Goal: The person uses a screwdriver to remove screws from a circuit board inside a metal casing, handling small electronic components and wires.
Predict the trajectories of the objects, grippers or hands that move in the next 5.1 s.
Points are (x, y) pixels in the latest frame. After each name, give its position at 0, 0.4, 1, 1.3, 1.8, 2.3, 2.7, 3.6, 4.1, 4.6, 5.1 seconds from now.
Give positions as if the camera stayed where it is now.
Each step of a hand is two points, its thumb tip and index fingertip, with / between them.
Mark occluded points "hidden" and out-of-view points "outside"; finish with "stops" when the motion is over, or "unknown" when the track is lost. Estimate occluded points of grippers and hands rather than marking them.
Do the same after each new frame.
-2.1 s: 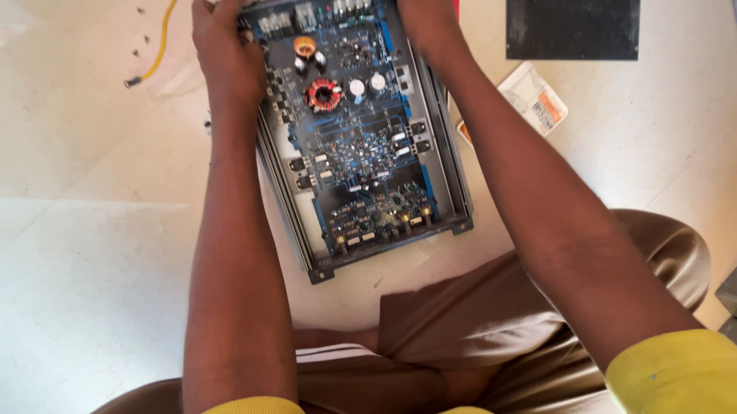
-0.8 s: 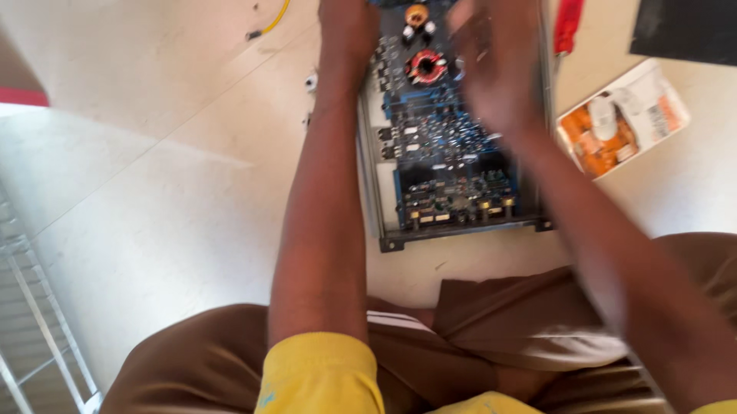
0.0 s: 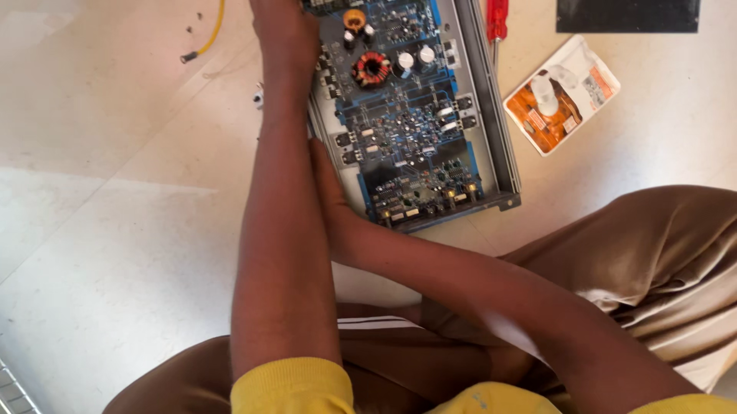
small metal clamp bracket: hidden (405, 184) (455, 44) (449, 48) (450, 46) stops
right hand: (293, 209)/(281, 185) (421, 201)/(401, 183) (465, 68)/(456, 35) (459, 71)/(456, 39) (459, 70)/(454, 39) (468, 68)/(459, 38) (463, 68)/(458, 34) (462, 65)/(456, 33) (460, 68)/(455, 33) (457, 56)/(464, 13) (454, 69)/(453, 40)

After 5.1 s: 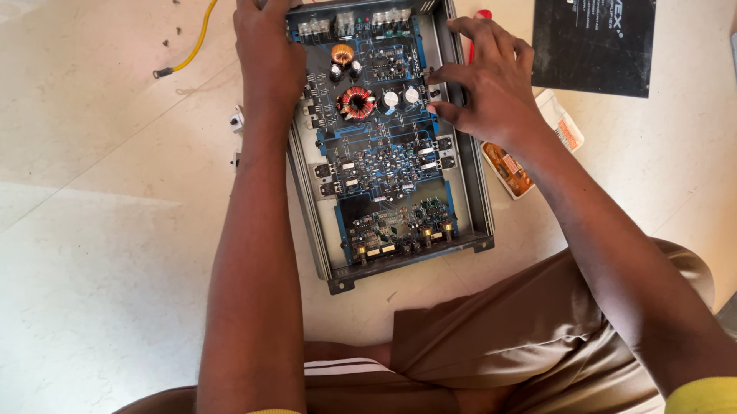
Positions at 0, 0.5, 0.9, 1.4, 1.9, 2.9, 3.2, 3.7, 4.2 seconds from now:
red-handled screwdriver: (473, 52) (473, 52) (490, 58) (583, 1) (564, 5) (534, 18) (529, 11) (534, 14) (529, 19)
right hand: (433, 115)/(435, 88) (499, 52)/(510, 42) (489, 87)/(488, 97) (516, 32)/(518, 35) (498, 38)/(503, 39) (466, 56)/(485, 43) (460, 57)/(471, 47) (457, 59)/(471, 53) (453, 62)/(458, 55)

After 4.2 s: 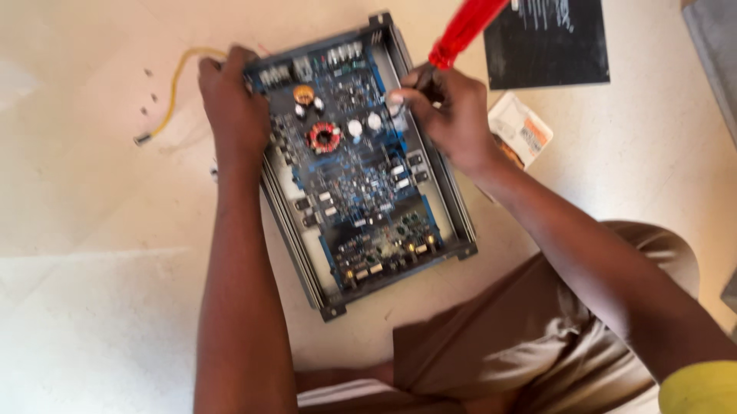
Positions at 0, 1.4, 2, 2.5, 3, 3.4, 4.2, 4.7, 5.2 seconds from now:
red-handled screwdriver: (443, 54) (435, 51) (426, 61) (440, 48) (434, 60) (433, 62) (425, 59) (418, 63) (428, 55)
left hand: (248, 95)/(253, 61) (243, 95)/(251, 61) (241, 96)/(250, 62) (242, 97)/(250, 62) (241, 100)/(252, 65) (245, 98)/(252, 61) (380, 136)/(390, 101) (386, 134)/(382, 104) (389, 136)/(383, 107)
right hand: (400, 93)/(404, 86) (402, 91)/(411, 78) (395, 98)/(411, 85) (411, 90)/(405, 69) (408, 90)/(419, 68) (405, 92)/(413, 77) (402, 95)/(411, 75) (400, 98)/(406, 75) (398, 92)/(405, 75)

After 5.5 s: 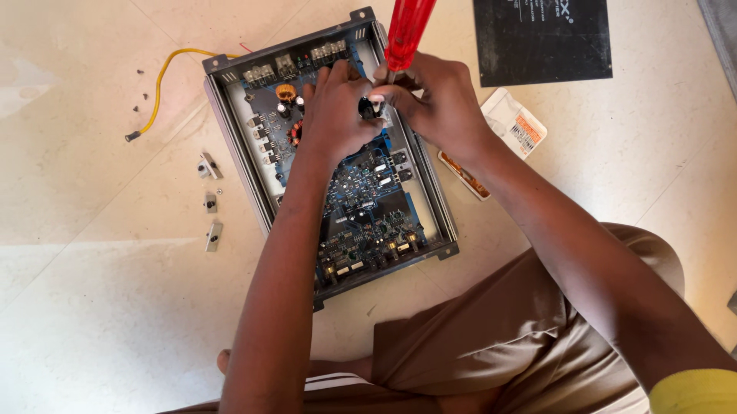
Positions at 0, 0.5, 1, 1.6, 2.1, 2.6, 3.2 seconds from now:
open metal amplifier casing with circuit board: (333, 160) (333, 160) (329, 146) (326, 129) (313, 125) (320, 140) (322, 154)
red-handled screwdriver: (400, 55) (411, 50) (404, 25) (397, 31) (400, 38) (398, 42) (384, 50)
left hand: (379, 129)/(371, 98) (367, 100)/(353, 64) (319, 51)/(296, 27) (317, 19)/(302, 41) (236, 28)/(223, 56) (235, 34)/(225, 66) (223, 37)/(226, 74)
right hand: (374, 92)/(381, 73) (374, 90)/(390, 36) (418, 10)/outside (407, 44)/outside (419, 47)/outside (423, 43)/outside (398, 48)/outside

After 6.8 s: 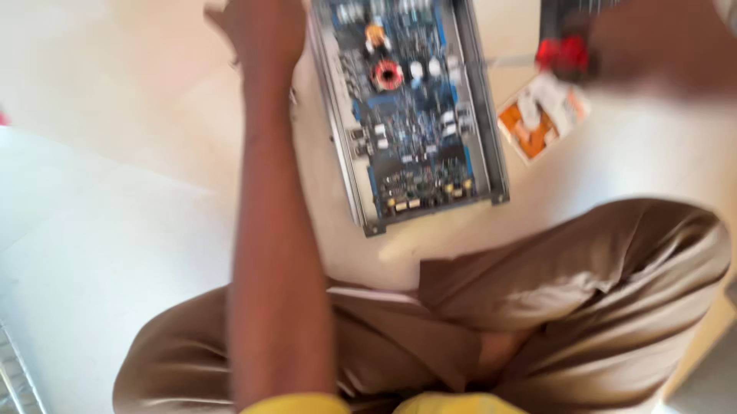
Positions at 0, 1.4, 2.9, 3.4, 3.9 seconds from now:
red-handled screwdriver: (544, 56) (488, 58) (463, 76) (468, 79) (471, 80)
small screw: hidden hidden (321, 37) (330, 36) (336, 45)
left hand: outside/(263, 5) (226, 80)/(229, 78) (307, 30)/(313, 33) (314, 30)/(321, 32) (322, 39)/(328, 38)
right hand: (558, 117)/(590, 93) (485, 76)/(489, 83) (479, 104)/(482, 77) (487, 106)/(485, 82) (495, 105)/(492, 81)

